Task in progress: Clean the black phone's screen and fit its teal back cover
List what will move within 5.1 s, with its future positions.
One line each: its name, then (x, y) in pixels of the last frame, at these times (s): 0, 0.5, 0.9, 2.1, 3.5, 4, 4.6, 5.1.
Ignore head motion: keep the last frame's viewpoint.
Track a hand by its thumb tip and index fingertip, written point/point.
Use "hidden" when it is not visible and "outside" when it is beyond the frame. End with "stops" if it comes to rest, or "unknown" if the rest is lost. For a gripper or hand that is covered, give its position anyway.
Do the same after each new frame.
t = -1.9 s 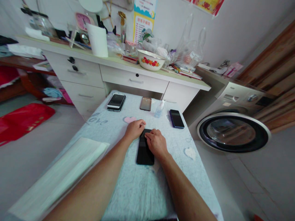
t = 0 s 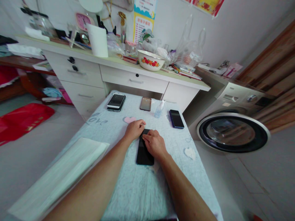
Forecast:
small tan cleaning wipe: (143, 137) (140, 140) (141, 138) (152, 136) (144, 141) (152, 139) (150, 141) (140, 144)
right hand: (145, 138)/(143, 141) (140, 141)/(139, 143) (143, 139)/(141, 141) (154, 138)/(152, 139) (145, 142)/(144, 144) (153, 140)/(151, 140) (152, 142)/(149, 144) (143, 147)/(141, 150)

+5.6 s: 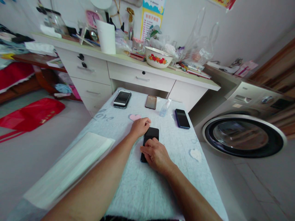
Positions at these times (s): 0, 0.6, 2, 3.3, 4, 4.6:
small tan cleaning wipe: (141, 149) (151, 144) (157, 143) (141, 155) (142, 152) (145, 156)
right hand: (144, 151)/(143, 154) (154, 145)/(151, 146) (160, 144)/(156, 145) (144, 156)/(141, 160) (145, 154)/(143, 158) (149, 158)/(144, 160)

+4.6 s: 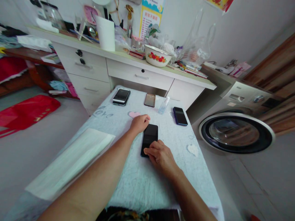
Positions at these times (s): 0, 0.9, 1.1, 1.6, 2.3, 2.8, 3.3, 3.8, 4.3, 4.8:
small tan cleaning wipe: (145, 151) (149, 145) (143, 150) (143, 158) (157, 157) (151, 156) (154, 144) (154, 158) (157, 147) (157, 140)
right hand: (149, 152)/(144, 154) (151, 147)/(148, 149) (147, 152)/(144, 155) (147, 158)/(143, 161) (161, 156)/(157, 161) (154, 156)/(150, 158) (156, 146)/(152, 146) (157, 157)/(153, 160) (160, 147)/(156, 149) (161, 140)/(157, 142)

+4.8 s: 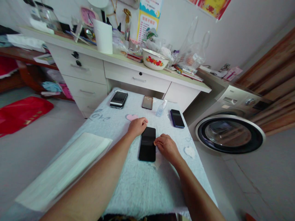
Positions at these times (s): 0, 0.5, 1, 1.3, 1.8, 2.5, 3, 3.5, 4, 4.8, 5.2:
small tan cleaning wipe: (155, 143) (155, 133) (155, 128) (152, 128) (148, 128) (144, 127) (141, 139) (139, 148) (141, 141) (145, 130) (152, 129)
left hand: (145, 124)/(148, 123) (145, 124)/(147, 123) (145, 124)/(147, 124) (146, 124)/(147, 124) (145, 120)/(147, 123) (143, 117)/(146, 121) (144, 118)/(146, 121) (145, 122)/(147, 122) stops
right hand: (158, 143)/(154, 145) (157, 133)/(154, 134) (157, 129)/(153, 130) (153, 128)/(151, 129) (150, 129)/(147, 130) (145, 129)/(142, 130) (143, 140)/(141, 142) (142, 149)/(140, 152) (144, 142)/(140, 143) (148, 133)/(144, 133) (155, 131)/(151, 130)

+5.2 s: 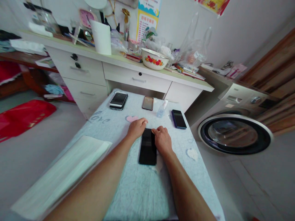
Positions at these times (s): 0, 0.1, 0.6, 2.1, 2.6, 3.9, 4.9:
small tan cleaning wipe: (153, 131) (154, 131) (148, 137) (154, 132) (148, 130) (154, 137) (154, 134)
right hand: (155, 133)/(151, 132) (157, 133)/(153, 132) (152, 139)/(147, 139) (155, 133)/(152, 133) (149, 131)/(147, 132) (155, 138)/(152, 139) (155, 135)/(152, 136)

